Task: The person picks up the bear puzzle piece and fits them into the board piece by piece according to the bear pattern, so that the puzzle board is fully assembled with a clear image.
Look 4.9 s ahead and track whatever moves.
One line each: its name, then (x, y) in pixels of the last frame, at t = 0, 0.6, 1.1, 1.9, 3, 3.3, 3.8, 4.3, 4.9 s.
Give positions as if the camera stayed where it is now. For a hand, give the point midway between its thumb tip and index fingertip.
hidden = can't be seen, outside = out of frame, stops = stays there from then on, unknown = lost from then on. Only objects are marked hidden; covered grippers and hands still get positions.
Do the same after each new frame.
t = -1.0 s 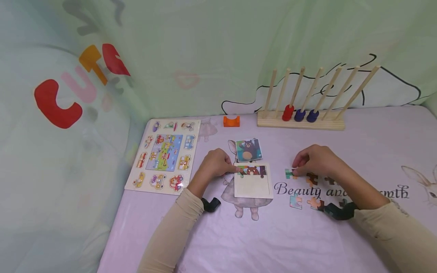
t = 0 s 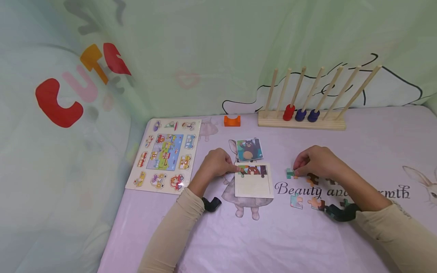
green jigsaw piece with orange tab: (292, 174) (282, 173) (261, 177) (244, 179) stops
right hand: (303, 172) (294, 171) (274, 173) (258, 175) stops

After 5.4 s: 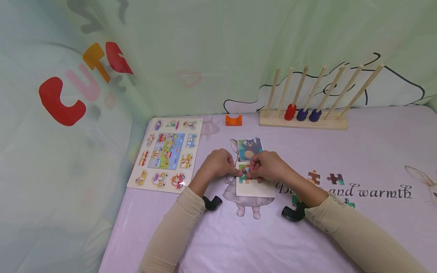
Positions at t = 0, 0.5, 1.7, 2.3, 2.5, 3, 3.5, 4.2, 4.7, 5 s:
brown and orange bear-body jigsaw piece: (314, 177) (314, 177) (314, 177) (314, 179) (314, 179) (313, 179) (303, 178) (288, 178) (276, 178) (269, 178)
right hand: (260, 174) (259, 173) (309, 169) (321, 174) (321, 175) (319, 175) (312, 172) (296, 170) (285, 170) (278, 170)

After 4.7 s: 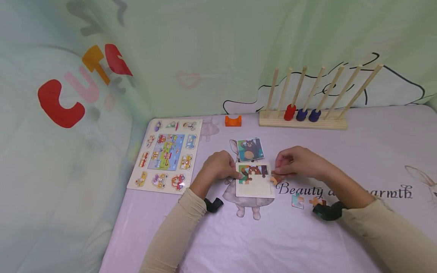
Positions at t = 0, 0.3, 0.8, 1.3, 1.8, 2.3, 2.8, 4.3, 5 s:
brown and orange bear-body jigsaw piece: (276, 178) (269, 179) (260, 180) (255, 180) stops
right hand: (284, 171) (278, 171) (271, 172) (266, 172) (265, 172) (266, 171) (268, 177) (267, 178) (268, 175)

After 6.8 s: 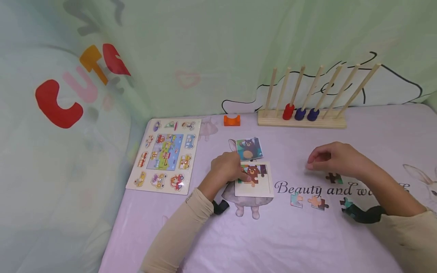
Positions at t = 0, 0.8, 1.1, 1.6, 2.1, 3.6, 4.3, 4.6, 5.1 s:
dark brown and teal jigsaw piece: (334, 178) (334, 178) (334, 178) (335, 178) (334, 178) (283, 174) (265, 177) (262, 178) (262, 178)
right hand: (316, 166) (336, 173) (337, 175) (338, 176) (338, 177) (292, 172) (277, 175) (274, 176) (273, 176)

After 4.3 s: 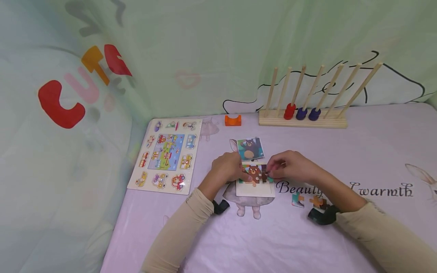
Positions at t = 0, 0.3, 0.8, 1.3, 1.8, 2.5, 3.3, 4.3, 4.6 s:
left hand: (255, 177) (255, 177) (255, 177) (258, 177) (265, 171) (266, 170) (265, 172) (262, 175) (252, 172)

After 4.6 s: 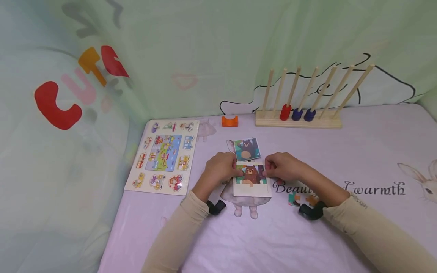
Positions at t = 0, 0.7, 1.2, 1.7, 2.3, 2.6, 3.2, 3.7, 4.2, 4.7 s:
light teal corner jigsaw piece: (294, 199) (294, 199) (294, 199) (294, 199) (293, 197) (293, 195) (292, 188) (293, 187) (279, 186) (258, 180)
right hand: (274, 173) (279, 174) (300, 192) (302, 196) (301, 195) (302, 192) (299, 188) (302, 188) (288, 183) (266, 177)

